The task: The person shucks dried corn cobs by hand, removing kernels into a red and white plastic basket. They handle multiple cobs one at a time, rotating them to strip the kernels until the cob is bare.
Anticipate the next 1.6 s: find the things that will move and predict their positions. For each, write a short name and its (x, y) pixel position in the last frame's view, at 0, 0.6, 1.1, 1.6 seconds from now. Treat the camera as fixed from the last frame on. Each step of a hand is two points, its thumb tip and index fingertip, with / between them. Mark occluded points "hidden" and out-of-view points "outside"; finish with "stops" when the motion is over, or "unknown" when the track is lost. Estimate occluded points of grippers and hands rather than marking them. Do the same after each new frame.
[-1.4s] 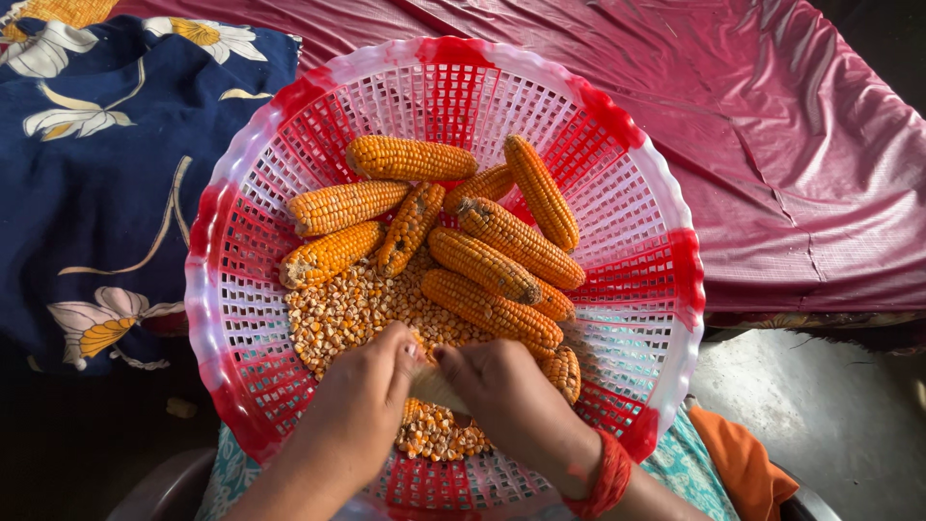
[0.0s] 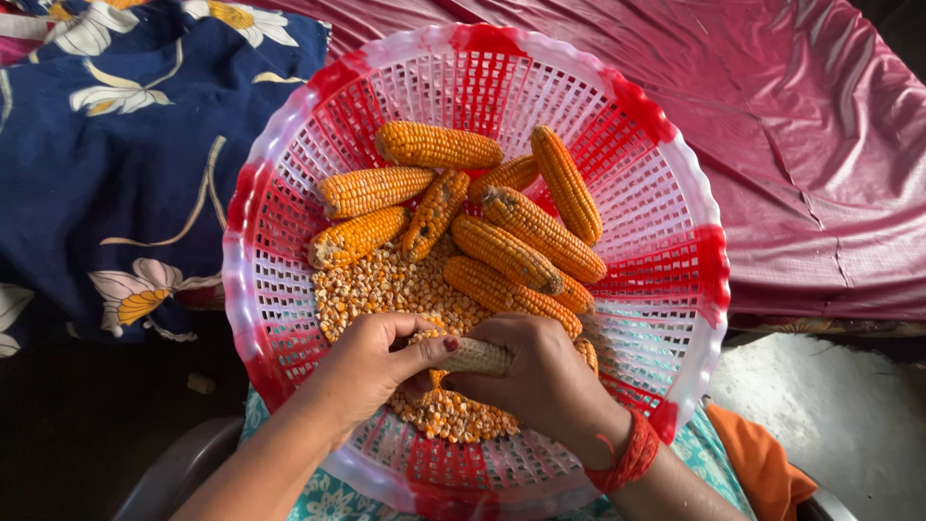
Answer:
left hand: (449, 342)/(445, 360) (452, 351)/(451, 335) (452, 340)/(456, 305) (449, 341)/(453, 320)
right hand: (453, 384)/(468, 358) (451, 383)/(471, 376) (446, 365)/(459, 336) (455, 363)/(457, 359)

